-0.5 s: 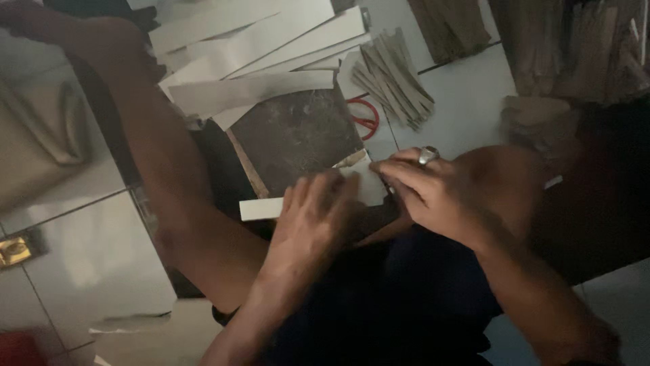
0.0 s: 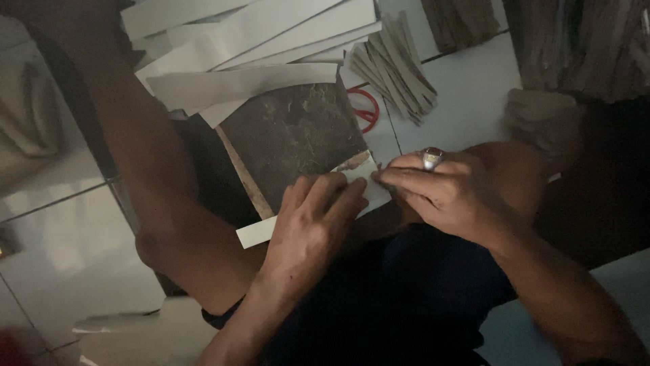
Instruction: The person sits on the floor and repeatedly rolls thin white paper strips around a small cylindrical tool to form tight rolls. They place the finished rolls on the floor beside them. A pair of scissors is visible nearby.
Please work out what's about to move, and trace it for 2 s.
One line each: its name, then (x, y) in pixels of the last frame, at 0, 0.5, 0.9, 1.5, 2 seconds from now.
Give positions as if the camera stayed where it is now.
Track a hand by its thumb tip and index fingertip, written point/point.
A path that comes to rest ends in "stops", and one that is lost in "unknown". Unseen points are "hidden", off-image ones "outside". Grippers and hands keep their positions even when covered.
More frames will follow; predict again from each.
white paper strip: (260, 233) (258, 233) (283, 258) (383, 179) (386, 173)
left hand: (359, 210)/(364, 183) (349, 216)/(365, 187) (361, 200)/(376, 176) (363, 208)/(370, 184) (367, 208)/(372, 189)
right hand: (395, 186)/(382, 174) (402, 184)/(384, 175) (381, 160)/(379, 168) (387, 153)/(384, 162) (392, 140)/(388, 154)

